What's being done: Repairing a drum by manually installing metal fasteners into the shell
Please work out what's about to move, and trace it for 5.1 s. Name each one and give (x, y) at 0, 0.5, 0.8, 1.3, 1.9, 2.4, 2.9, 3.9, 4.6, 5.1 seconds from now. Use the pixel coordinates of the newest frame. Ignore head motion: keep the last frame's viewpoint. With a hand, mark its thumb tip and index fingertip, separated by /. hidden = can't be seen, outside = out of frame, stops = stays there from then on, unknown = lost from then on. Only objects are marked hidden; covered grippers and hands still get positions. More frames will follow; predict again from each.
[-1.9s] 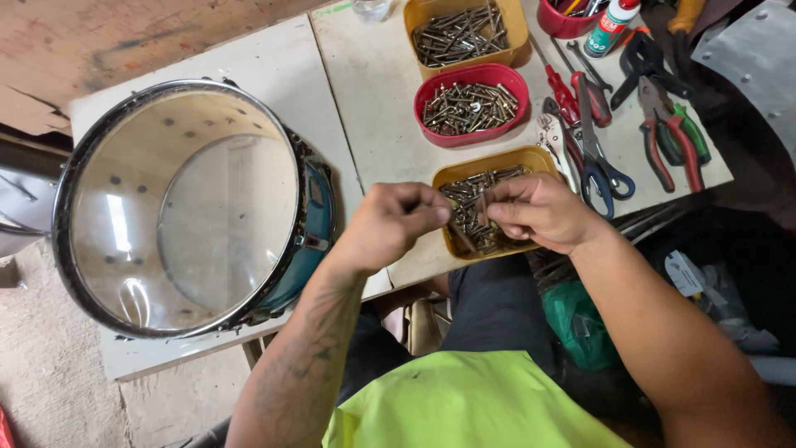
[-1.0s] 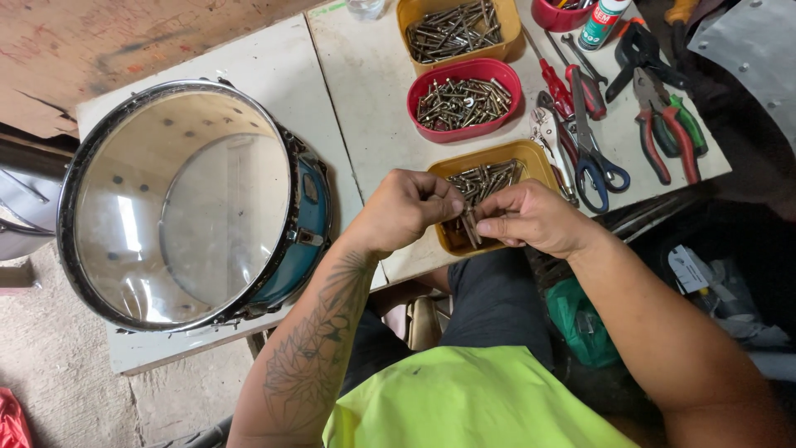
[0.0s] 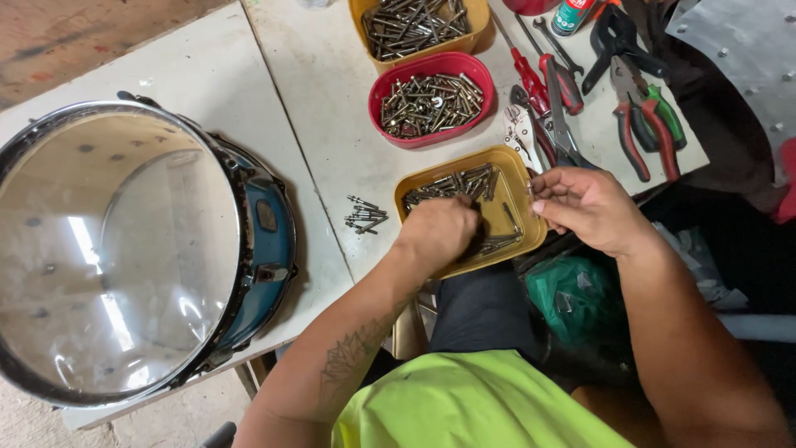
steel tension rod: hidden hidden hidden hidden hidden hidden hidden (472, 244) (470, 234) (450, 234)
steel tension rod: hidden hidden hidden hidden hidden hidden hidden (485, 238) (481, 229) (466, 235)
left hand: (462, 229)/(464, 232) (430, 170)/(438, 165) (434, 222)/(432, 220) (436, 242)/(435, 249) (437, 234)/(437, 241) (438, 237)/(438, 243) (437, 232)/(436, 236) (473, 238)/(475, 216) (473, 227)/(472, 207) (457, 229)/(452, 208)
right hand: (538, 211)/(530, 192) (537, 209)/(526, 178) (533, 217)/(520, 185) (541, 219)/(529, 183) (487, 231)/(483, 222) (497, 233)/(505, 234) (509, 233)/(512, 233) (491, 244)/(485, 235) (488, 235)/(483, 230) (476, 234)/(466, 233)

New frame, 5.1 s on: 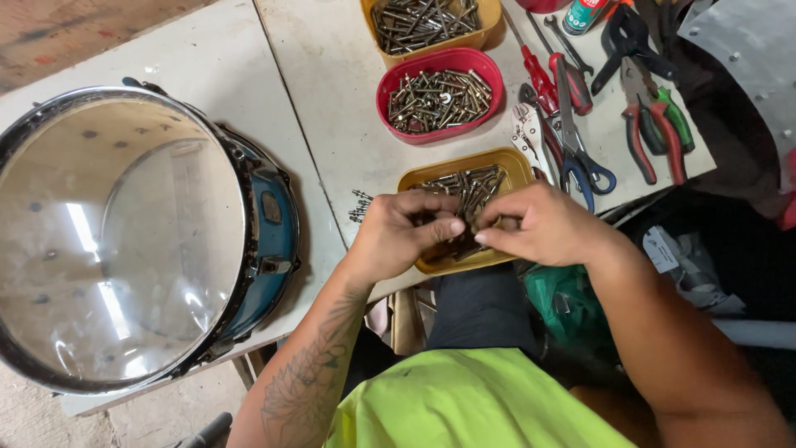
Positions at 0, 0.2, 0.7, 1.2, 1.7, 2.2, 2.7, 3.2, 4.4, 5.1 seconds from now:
steel tension rod: (458, 231) hidden hidden hidden (451, 232) (457, 248) (408, 223) (381, 227) (381, 239) (354, 263)
steel tension rod: hidden hidden hidden hidden (471, 238) (469, 247) (495, 228) hidden hidden hidden
left hand: (466, 227)/(461, 206) (464, 228)/(462, 213) (424, 203)/(428, 192) (401, 204)/(405, 191) (447, 225)/(444, 206) (457, 236)/(456, 218) (406, 215)/(402, 198) (378, 216)/(372, 201) (375, 228)/(369, 215) (344, 250)/(339, 227)
right hand: (484, 232)/(474, 231) (470, 235)/(464, 234) (513, 229)/(508, 236) (488, 237)/(488, 235) (481, 222)/(469, 219) (476, 228)/(463, 226) (494, 209)/(482, 207) (473, 236)/(467, 234) (469, 248)/(476, 240) (474, 222)/(455, 199)

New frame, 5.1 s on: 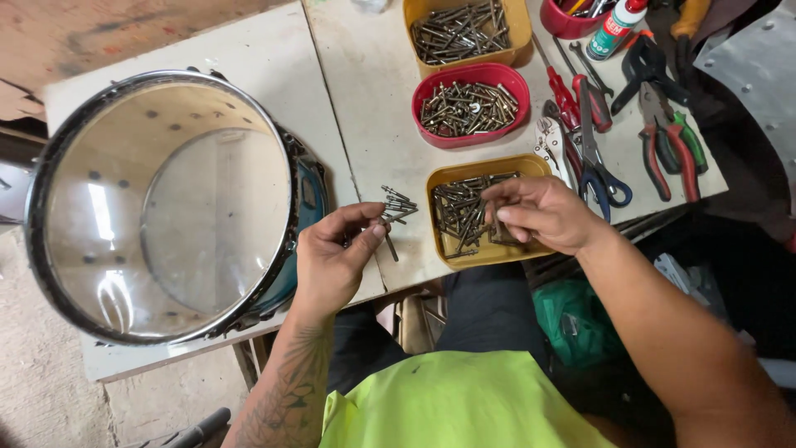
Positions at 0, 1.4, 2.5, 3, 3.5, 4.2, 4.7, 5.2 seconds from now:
steel tension rod: (389, 243) (298, 258) (253, 292) (251, 293) hidden hidden (288, 261) hidden
left hand: (382, 230)/(378, 208) (284, 253)/(290, 252) (266, 296)/(255, 284) (267, 291)/(256, 284) (245, 294)/(233, 262) (282, 250)/(274, 253) (264, 252)/(277, 260) (294, 252)/(256, 273)
right hand: (500, 218)/(483, 195) (360, 284)/(354, 271) (302, 253)/(300, 245) (304, 255)/(299, 247) (302, 254)/(298, 249) (299, 247)/(296, 249) (304, 256)/(300, 244) (302, 254)/(294, 250)

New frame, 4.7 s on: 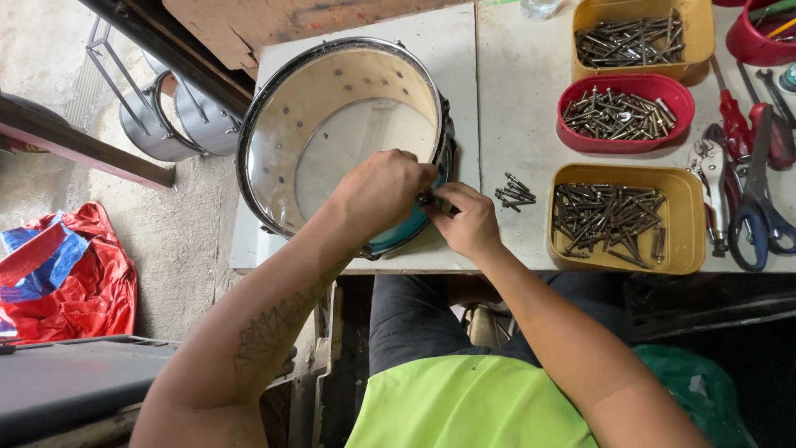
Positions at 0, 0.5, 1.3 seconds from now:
left hand: (409, 184)/(417, 195) (431, 193)/(397, 201) (428, 191)/(405, 198)

